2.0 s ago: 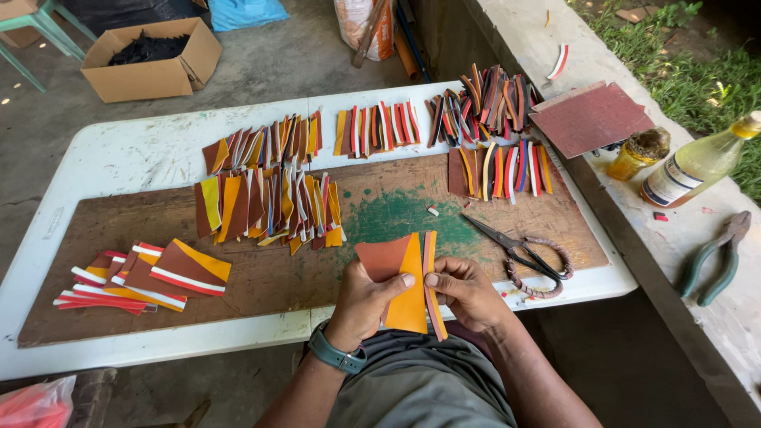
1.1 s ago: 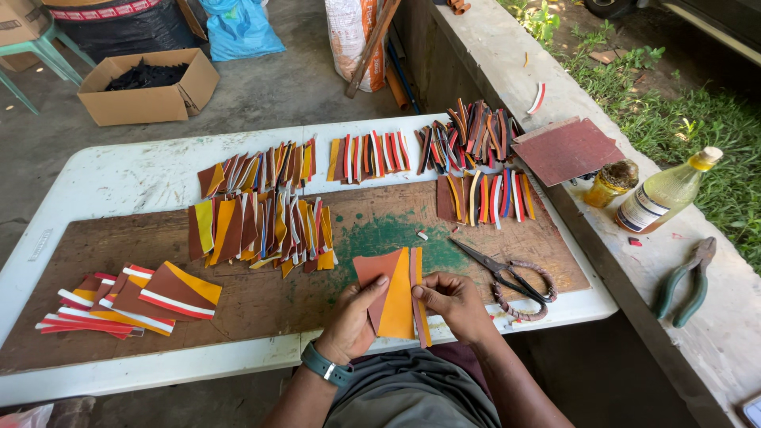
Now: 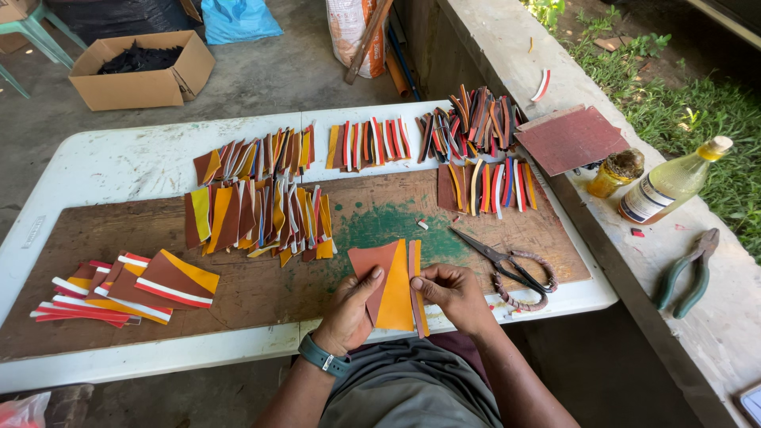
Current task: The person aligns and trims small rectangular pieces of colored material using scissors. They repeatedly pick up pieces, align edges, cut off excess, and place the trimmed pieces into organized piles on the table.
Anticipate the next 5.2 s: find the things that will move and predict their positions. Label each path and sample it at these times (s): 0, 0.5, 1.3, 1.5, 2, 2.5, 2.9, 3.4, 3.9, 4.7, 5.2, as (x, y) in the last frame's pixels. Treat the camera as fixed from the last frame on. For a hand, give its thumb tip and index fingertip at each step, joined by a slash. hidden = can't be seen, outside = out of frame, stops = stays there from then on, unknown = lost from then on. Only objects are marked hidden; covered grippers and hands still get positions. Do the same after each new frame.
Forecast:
wide brown and yellow leather panel: (385, 282) (385, 283) (387, 285) (388, 286) (389, 285) (387, 312) (395, 313) (392, 311) (394, 314) (400, 296) (388, 272)
brown and yellow leather strip: (416, 288) (416, 289) (420, 291) (420, 291) (416, 293) (415, 320) (419, 322) (416, 321) (418, 325) (430, 308) (416, 284)
left hand: (376, 271)/(391, 264) (376, 273)/(392, 267) (399, 284)/(401, 267) (400, 284)/(400, 264) (400, 284)/(399, 269) (394, 289)/(402, 278) (401, 286)/(396, 274) (402, 287)/(397, 276) (404, 283)/(405, 277) (390, 285)/(399, 261) (396, 290)/(398, 276)
right hand: (416, 282)/(413, 282) (416, 283)/(414, 286) (422, 283)/(415, 285) (421, 283)/(416, 285) (416, 286)/(419, 292) (418, 295)/(415, 291) (420, 292)/(419, 287) (417, 292)/(416, 291) (421, 284)/(418, 280) (432, 263)/(430, 266) (419, 292)/(415, 288)

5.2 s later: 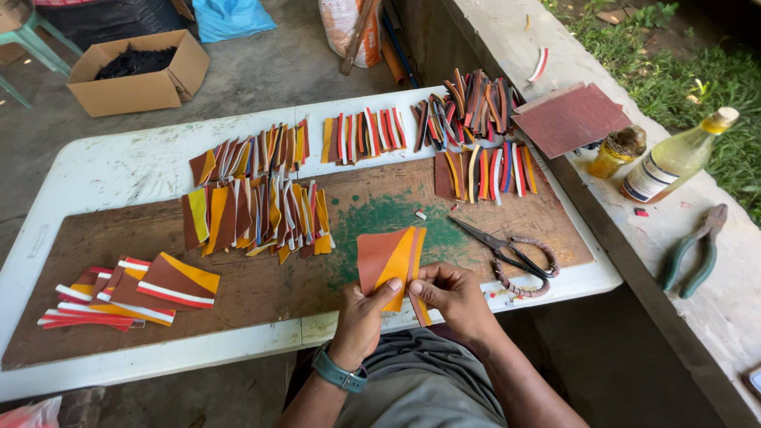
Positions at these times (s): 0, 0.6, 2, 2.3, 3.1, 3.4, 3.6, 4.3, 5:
wide brown and yellow leather panel: (385, 265) (386, 259) (386, 256) (385, 256) (378, 245) (376, 246) (381, 253) (389, 263) (395, 270)
brown and yellow leather strip: (414, 276) (420, 270) (418, 265) (417, 265) (412, 249) (411, 249) (413, 255) (424, 268) (411, 266)
left hand: (393, 283)/(395, 268) (401, 279)/(402, 264) (403, 280)/(396, 266) (403, 280)/(395, 265) (401, 295)/(397, 264) (401, 293)/(391, 263) (405, 293)/(401, 282) (403, 278)/(404, 260) (395, 272)/(390, 235)
right hand: (417, 283)/(413, 280) (422, 273)/(420, 276) (419, 284)/(418, 289) (417, 284)/(417, 289) (420, 298)/(415, 293) (419, 298)/(415, 293) (415, 293)/(419, 296) (426, 273)/(423, 279) (416, 274)/(415, 271)

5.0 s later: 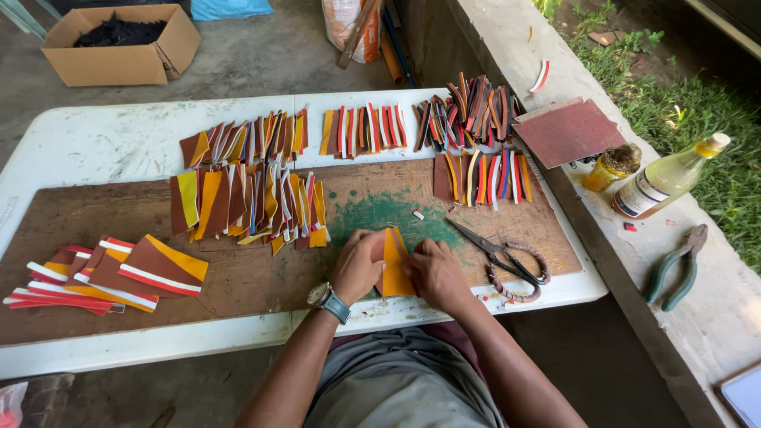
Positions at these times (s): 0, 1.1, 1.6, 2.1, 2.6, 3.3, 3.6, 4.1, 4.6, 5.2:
wide brown and yellow leather panel: (388, 263) (389, 259) (390, 260) (391, 259) (390, 254) (392, 259) (392, 259) (391, 258) (403, 268) (403, 263)
brown and yellow leather strip: (404, 259) (402, 251) (404, 253) (408, 253) (407, 252) (406, 250) (404, 249) (411, 257) (419, 266) (418, 261)
scissors with wrapped handles: (496, 250) (496, 250) (496, 250) (496, 250) (496, 250) (496, 250) (496, 250) (496, 250) (508, 254) (521, 252)
left hand: (387, 264)/(385, 227) (392, 265)/(376, 227) (391, 266)/(376, 227) (392, 261)/(376, 220) (391, 261)/(377, 222) (392, 262)/(374, 224) (393, 261)/(375, 222) (391, 262)/(375, 223) (394, 242)/(408, 225) (390, 257)/(414, 233)
right hand: (409, 268)/(408, 264) (408, 264)/(407, 259) (410, 265)/(410, 261) (420, 277)/(420, 277) (414, 274)/(405, 249) (412, 265)/(409, 263) (410, 261)/(405, 258) (408, 269)/(399, 247) (529, 270)/(520, 256) (514, 288)/(508, 258)

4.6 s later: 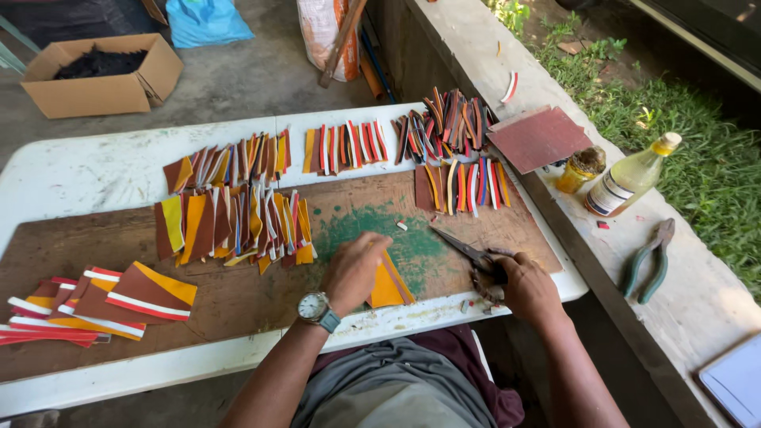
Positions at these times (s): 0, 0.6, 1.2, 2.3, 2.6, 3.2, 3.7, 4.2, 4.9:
wide brown and yellow leather panel: (383, 282) (383, 276) (362, 291) (366, 288) (367, 286) (304, 265) (178, 302) (158, 302) (158, 302)
brown and yellow leather strip: (398, 278) (398, 274) (386, 250) (396, 238) (396, 238) hidden hidden (179, 281) (179, 281)
scissors with wrapped handles: (485, 260) (496, 257) (430, 268) (420, 292) (420, 291) (485, 255) (493, 251) (492, 246) (489, 234)
left hand: (374, 257)/(386, 239) (371, 271)/(393, 247) (391, 257)/(387, 256) (401, 239)/(397, 244) (401, 241)/(396, 246) (335, 233)/(336, 229) (208, 289)/(202, 282) (183, 241)/(176, 236) (427, 204)/(422, 195)
right hand: (508, 275)/(499, 262) (493, 293)/(486, 265) (396, 292)/(416, 283) (398, 288)/(402, 298) (399, 289)/(402, 300) (491, 260)/(487, 260) (495, 263)/(506, 248) (493, 260)/(502, 237) (487, 246)/(488, 222)

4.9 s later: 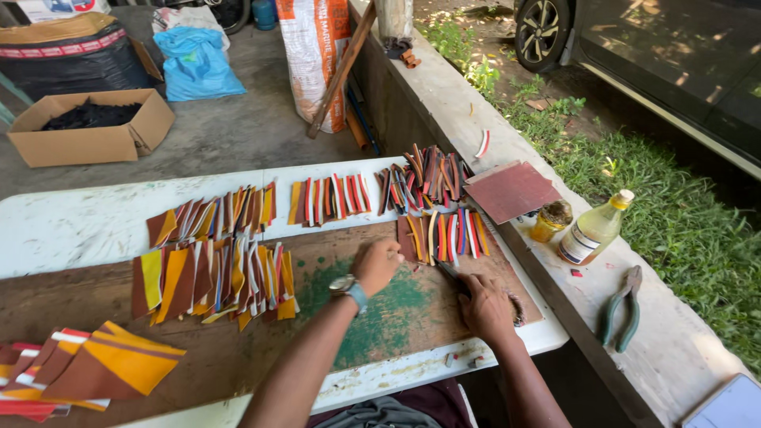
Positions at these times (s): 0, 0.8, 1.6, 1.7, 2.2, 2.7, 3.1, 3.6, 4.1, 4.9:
scissors with wrapped handles: (463, 285) (481, 303) stops
narrow brown and orange leather panel: (405, 238) (403, 230) (379, 234) (373, 241) (330, 267) (327, 292) (343, 376) (344, 330) (318, 340) (291, 325)
brown and yellow leather strip: hidden (414, 229) (382, 203) (375, 206) (325, 237) (325, 263) (349, 361) (332, 309) (320, 269) (390, 377)
left hand: (400, 256)/(396, 248) (412, 246)/(406, 246) (356, 242)/(361, 239) (349, 254)/(355, 250) (297, 278)/(303, 272) (295, 307)/(300, 292) (321, 352)/(335, 339) (313, 312)/(332, 299) (320, 328)/(318, 308) (297, 312)/(301, 299)
right hand: (461, 298)/(461, 274) (434, 285)/(429, 254) (423, 273)/(422, 248) (416, 269)/(415, 234) (379, 276)/(381, 266) (397, 386)/(395, 385) (393, 331)/(366, 345) (364, 312)/(348, 313) (393, 314)/(386, 301) (391, 360)/(386, 354)

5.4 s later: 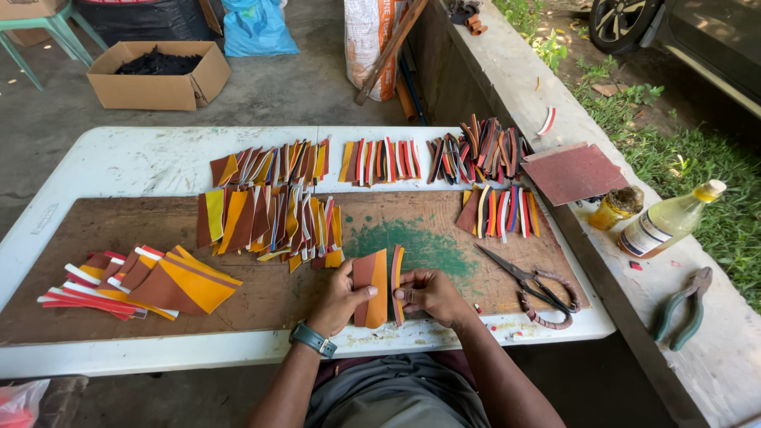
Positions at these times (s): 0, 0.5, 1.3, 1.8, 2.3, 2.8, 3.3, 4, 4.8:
narrow brown and orange leather panel: (371, 289) (372, 288) (372, 290) (374, 288) (387, 294) (386, 298) (390, 318) (384, 314) (388, 329)
brown and yellow leather strip: (396, 285) (396, 283) (396, 282) (396, 281) (412, 287) (409, 293) (412, 313) (406, 308) (412, 323)
left hand: (375, 289)/(372, 259) (376, 288)/(375, 258) (377, 288)/(377, 261) (380, 291)/(379, 264) (395, 290)/(395, 270) (400, 295)/(393, 275) (397, 289)/(396, 276) (396, 292)/(395, 273) (400, 294)/(404, 290)
right hand: (398, 292)/(395, 286) (397, 291)/(393, 281) (398, 279)/(392, 275) (397, 294)/(393, 274) (413, 297)/(410, 286) (410, 296)/(410, 294) (413, 295)/(412, 289) (409, 294)/(409, 294) (414, 290)/(413, 285)

